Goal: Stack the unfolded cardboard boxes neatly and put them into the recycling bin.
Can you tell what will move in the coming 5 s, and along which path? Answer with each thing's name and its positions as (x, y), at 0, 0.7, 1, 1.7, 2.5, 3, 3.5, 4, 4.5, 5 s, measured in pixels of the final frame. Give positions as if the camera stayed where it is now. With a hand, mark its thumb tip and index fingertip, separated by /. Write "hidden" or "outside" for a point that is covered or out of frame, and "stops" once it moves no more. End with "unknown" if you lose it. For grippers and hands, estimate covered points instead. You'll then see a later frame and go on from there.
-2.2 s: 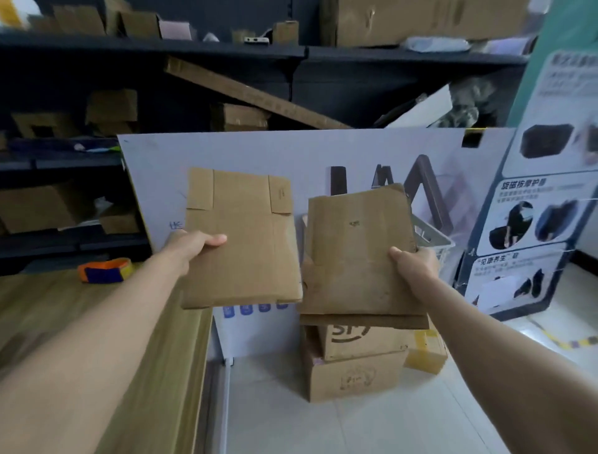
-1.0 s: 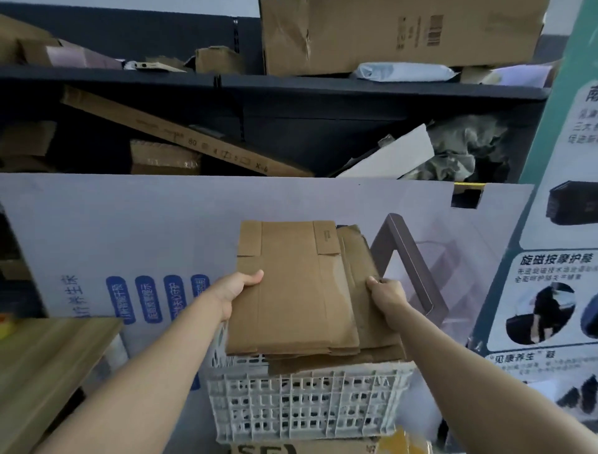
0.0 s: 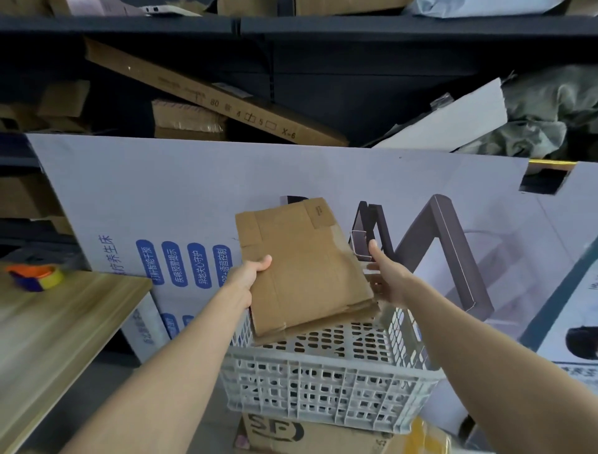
large light brown flattened cardboard box: (301, 266) (293, 271) (303, 284) (306, 331) (302, 340) (289, 325) (289, 325) (289, 325) (289, 325) hidden
large dark brown flattened cardboard box: (322, 323) (286, 310) (295, 323) (304, 363) (300, 370) (289, 354) hidden hidden hidden hidden
left hand: (276, 260)/(268, 268) (247, 260)/(220, 281) (272, 276)/(259, 286) (282, 324)/(261, 327) (277, 335)/(265, 327) (283, 280)/(284, 270) (227, 207)/(234, 187) (7, 281)/(12, 237) outside outside
right hand: (366, 240)/(358, 269) (334, 262)/(346, 259) (347, 274)/(353, 273) (333, 326)/(346, 333) (335, 338)/(338, 340) (322, 274)/(328, 265) (273, 201)/(276, 175) (94, 249)/(92, 207) outside outside

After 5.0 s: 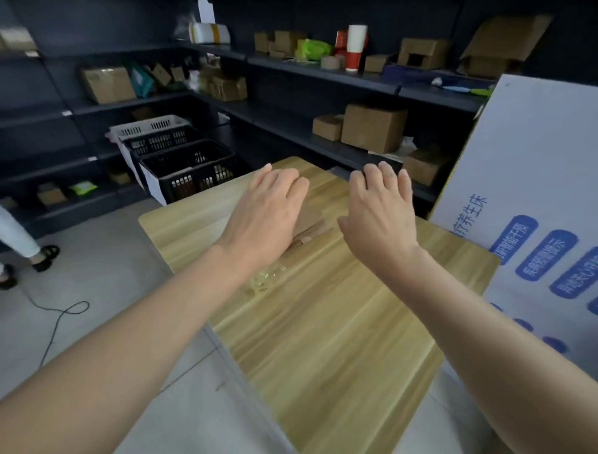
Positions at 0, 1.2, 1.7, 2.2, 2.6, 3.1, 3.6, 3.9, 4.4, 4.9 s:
small light brown flattened cardboard box: (308, 221) (291, 226) (293, 229) (303, 214) (331, 197) (457, 272) outside outside outside outside
small dark brown flattened cardboard box: (314, 234) (272, 247) (276, 253) (329, 231) (366, 225) (549, 377) outside outside outside outside
left hand: (285, 211)/(295, 188) (274, 215)/(272, 209) (280, 220)/(275, 219) (286, 208)/(283, 205) (307, 193)/(309, 188) (420, 253)/(428, 245) outside outside outside outside
right hand: (348, 209)/(357, 173) (294, 224)/(306, 236) (298, 221)/(309, 237) (324, 212)/(318, 222) (358, 212)/(356, 217) (580, 377)/(572, 391) outside unknown

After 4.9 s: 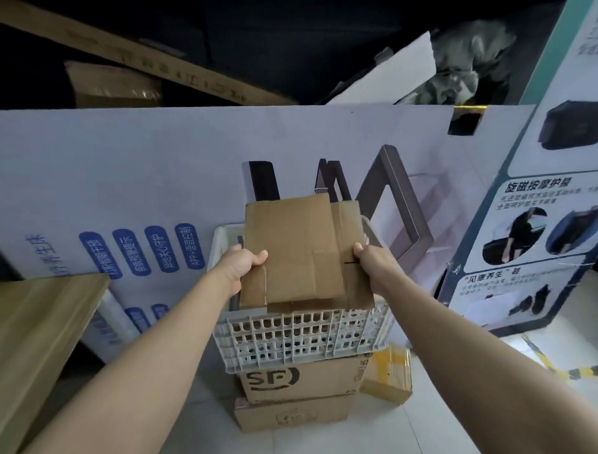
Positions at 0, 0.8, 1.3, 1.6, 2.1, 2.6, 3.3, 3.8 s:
small light brown flattened cardboard box: (292, 251) (288, 242) (270, 223) (282, 228) (289, 269) (284, 288) (283, 291) (281, 278)
small dark brown flattened cardboard box: (349, 255) (304, 278) hidden hidden hidden hidden hidden hidden
left hand: (267, 255)/(262, 250) (274, 250)/(265, 250) (267, 233)/(262, 239) (266, 236)/(259, 240) (269, 263)/(250, 270) (265, 283)/(243, 287) (265, 288)/(245, 279) (265, 278)/(254, 274)
right hand: (356, 242)/(355, 253) (315, 218)/(309, 233) (307, 210)/(309, 215) (305, 214)/(305, 213) (308, 247)/(313, 250) (303, 273)/(314, 268) (303, 280)/(308, 275) (313, 266)/(313, 263)

